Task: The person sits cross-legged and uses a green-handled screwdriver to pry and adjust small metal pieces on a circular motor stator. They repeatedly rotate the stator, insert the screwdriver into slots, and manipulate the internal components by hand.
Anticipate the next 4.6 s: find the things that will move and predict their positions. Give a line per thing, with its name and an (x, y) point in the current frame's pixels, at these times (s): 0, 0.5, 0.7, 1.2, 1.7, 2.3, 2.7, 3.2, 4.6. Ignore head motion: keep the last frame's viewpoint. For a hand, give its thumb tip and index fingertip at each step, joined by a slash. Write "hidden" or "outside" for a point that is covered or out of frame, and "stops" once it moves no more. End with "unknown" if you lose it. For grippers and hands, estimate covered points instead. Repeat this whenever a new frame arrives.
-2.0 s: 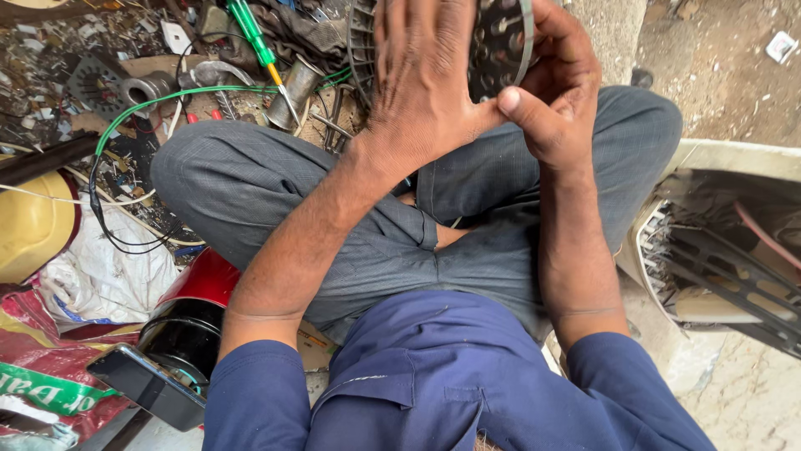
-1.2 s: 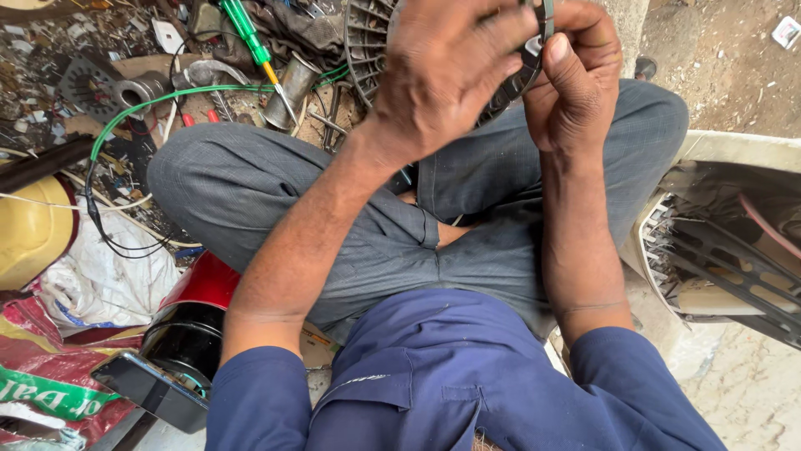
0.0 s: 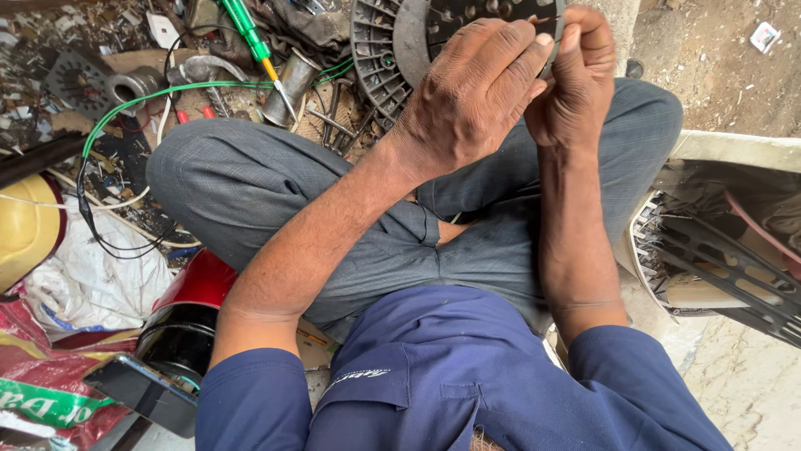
round slotted metal motor stator: (492, 28) (496, 34) (496, 34) (494, 41) (488, 41) (494, 40) (495, 37) (494, 31) (483, 43)
small white insulation piece: hidden (599, 10) (553, 67) (539, 45) (526, 24) (524, 23) (526, 22) (519, 19) (508, 23)
left hand: (539, 81)/(542, 40) (515, 51)/(526, 9) (555, 80)/(566, 38) (528, 30)/(523, 22) (514, 26)/(512, 9) (503, 25)/(515, 11) (503, 37)/(518, 26) (496, 112)/outside (487, 146)/(504, 16)
right hand: (571, 34)/(563, 26) (618, 22)/(602, 16) (568, 64)/(574, 52) (552, 53)/(540, 28) (552, 54)/(534, 29) (556, 51)/(542, 25) (559, 46)/(546, 30) (564, 55)/(540, 31) (530, 72)/(530, 18)

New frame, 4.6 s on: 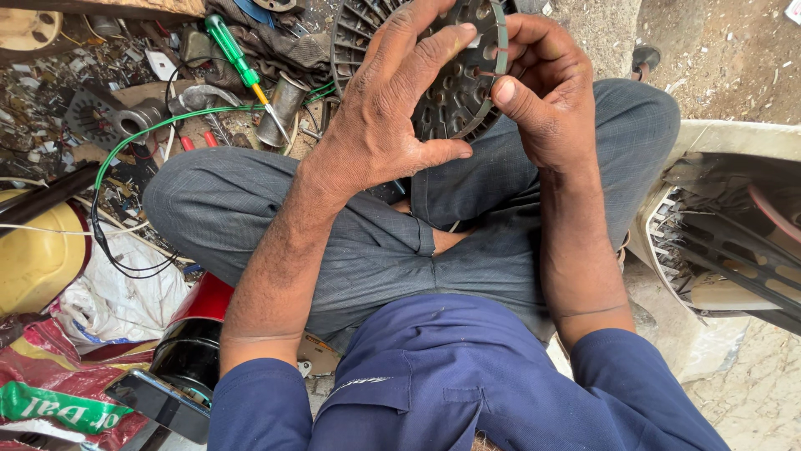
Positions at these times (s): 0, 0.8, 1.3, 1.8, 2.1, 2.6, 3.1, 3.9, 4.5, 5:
right hand: (497, 89)/(497, 33) (498, 86)/(500, 47) (499, 87)/(496, 47) (499, 89)/(498, 45) (498, 90)/(499, 37) (498, 91)/(503, 44) (495, 91)/(504, 35) (502, 92)/(498, 49) (507, 87)/(498, 49) (515, 80)/(502, 51)

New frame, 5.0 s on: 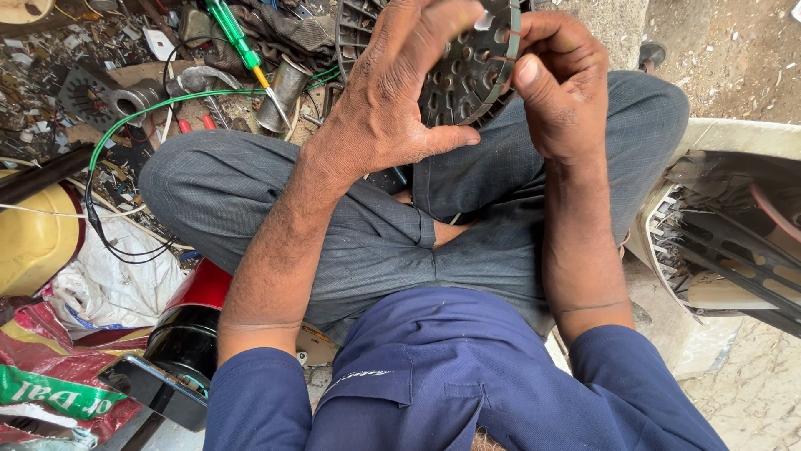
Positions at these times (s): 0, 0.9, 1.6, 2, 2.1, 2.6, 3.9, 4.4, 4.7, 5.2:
small white insulation piece: (483, 21) (484, 22) (485, 23) (483, 19) (483, 19) (487, 17) (490, 50) stops
left hand: (477, 148)/(471, 20) (474, 147)/(475, 16) (476, 147)/(477, 17) (475, 145)/(475, 26) (475, 147)/(473, 31) (475, 143)/(466, 12) (480, 142)/(475, 53) (486, 144)/(477, 49) (488, 147)/(480, 55) (485, 149)/(480, 47)
right hand: (525, 66)/(512, 37) (526, 66)/(511, 24) (519, 74)/(509, 31) (502, 81)/(502, 38) (503, 81)/(502, 37) (510, 73)/(506, 32) (507, 86)/(527, 41) (505, 81)/(525, 49) (507, 82)/(528, 37) (506, 83)/(528, 32)

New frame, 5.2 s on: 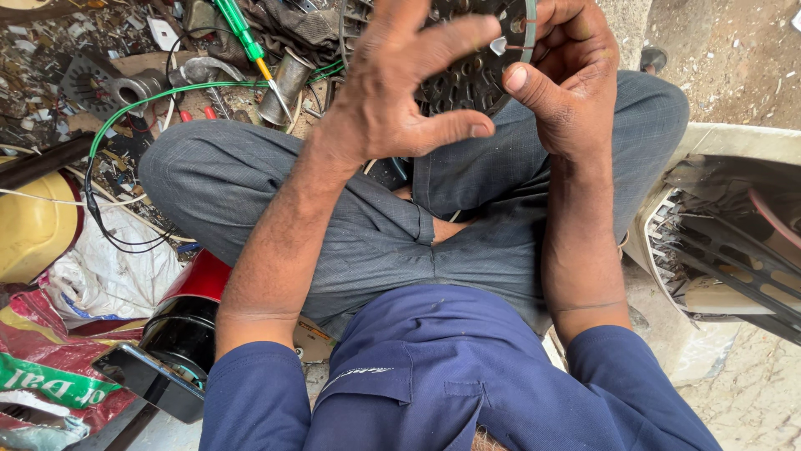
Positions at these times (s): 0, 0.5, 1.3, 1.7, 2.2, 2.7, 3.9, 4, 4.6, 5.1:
left hand: (486, 143)/(484, 40) (488, 147)/(487, 49) (483, 144)/(484, 55) (480, 147)/(491, 48) (480, 147)/(490, 57) (477, 134)/(468, 36) (485, 133)/(484, 55) (486, 129)/(486, 54) (486, 100)/(482, 51) (484, 112)/(496, 40)
right hand: (508, 76)/(531, 27) (507, 75)/(530, 28) (507, 76)/(530, 26) (508, 76)/(531, 26) (509, 77)/(528, 38) (511, 80)/(524, 48) (509, 76)/(515, 47) (515, 79)/(520, 47) (512, 77)/(512, 48) (526, 72)/(526, 44)

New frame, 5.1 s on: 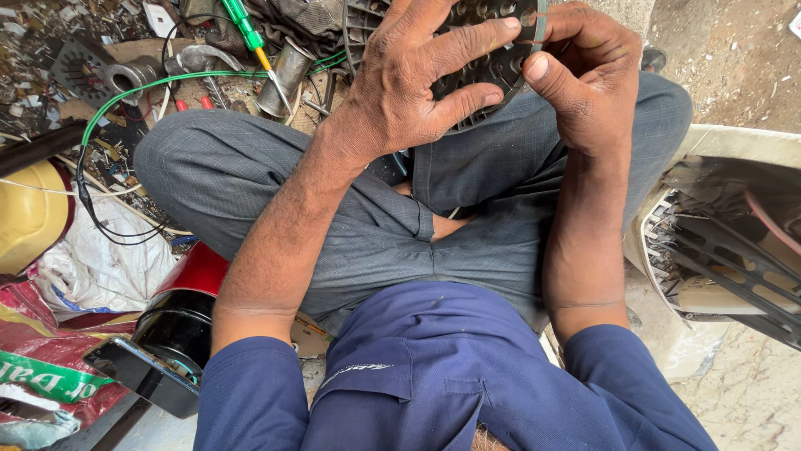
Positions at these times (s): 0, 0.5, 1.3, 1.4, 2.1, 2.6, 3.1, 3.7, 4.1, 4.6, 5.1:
left hand: (488, 107)/(503, 34) (491, 115)/(499, 39) (492, 113)/(493, 48) (490, 111)/(487, 42) (495, 110)/(486, 34) (494, 113)/(485, 34) (496, 117)/(488, 40) (490, 122)/(483, 42) (497, 119)/(489, 39) (500, 67)/(502, 28) (507, 50)/(506, 31)
right hand: (533, 67)/(533, 39) (530, 64)/(530, 37) (542, 55)/(535, 37) (541, 57)/(530, 39) (554, 52)/(539, 34) (568, 45)/(548, 36) (576, 43)/(554, 37) (551, 50)/(534, 34) (550, 47)/(532, 36) (542, 53)/(530, 29) (557, 35)/(542, 27)

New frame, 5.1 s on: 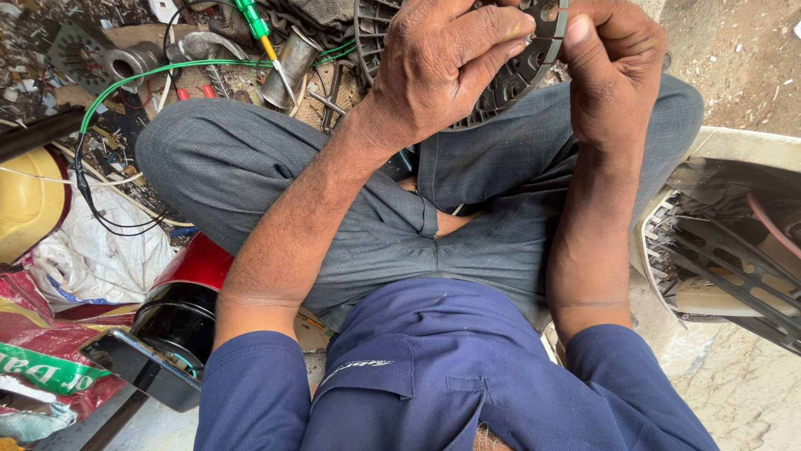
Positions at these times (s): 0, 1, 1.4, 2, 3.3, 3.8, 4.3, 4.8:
left hand: (524, 45)/(525, 26) (529, 45)/(526, 29) (526, 43)/(525, 26) (514, 36)/(513, 19) (515, 49)/(523, 31) (510, 58)/(519, 36) (512, 59)/(511, 41) (500, 123)/outside
right hand: (575, 31)/(559, 23) (546, 47)/(553, 26) (545, 46)/(554, 25) (544, 45)/(552, 24) (538, 52)/(543, 32) (541, 54)/(547, 33) (539, 51)/(545, 30) (560, 37)/(557, 25)

